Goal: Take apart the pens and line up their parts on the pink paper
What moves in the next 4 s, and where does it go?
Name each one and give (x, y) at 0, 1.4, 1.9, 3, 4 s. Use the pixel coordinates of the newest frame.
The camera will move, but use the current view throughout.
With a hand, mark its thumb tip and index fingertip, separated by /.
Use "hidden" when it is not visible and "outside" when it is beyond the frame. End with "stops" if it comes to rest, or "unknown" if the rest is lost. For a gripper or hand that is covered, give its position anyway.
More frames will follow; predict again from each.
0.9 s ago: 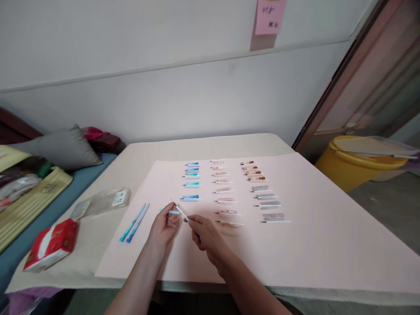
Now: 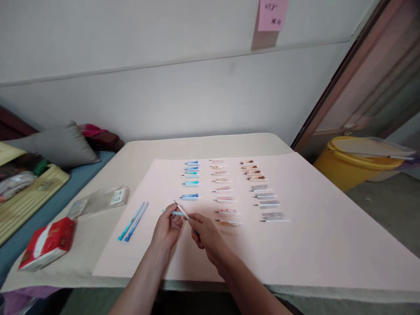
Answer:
white pen refill: (182, 210) (181, 209) (178, 216) (187, 216) (191, 216)
light blue pen barrel: (175, 213) (166, 204) (162, 203) (174, 209) (180, 212)
left hand: (178, 205)/(174, 208) (168, 205)/(167, 199) (161, 202)/(162, 199) (178, 208)/(179, 209) (181, 210)/(181, 210)
right hand: (189, 220)/(183, 219) (190, 218)/(184, 216) (188, 224)/(181, 222) (198, 223)/(194, 219) (198, 219)/(198, 213)

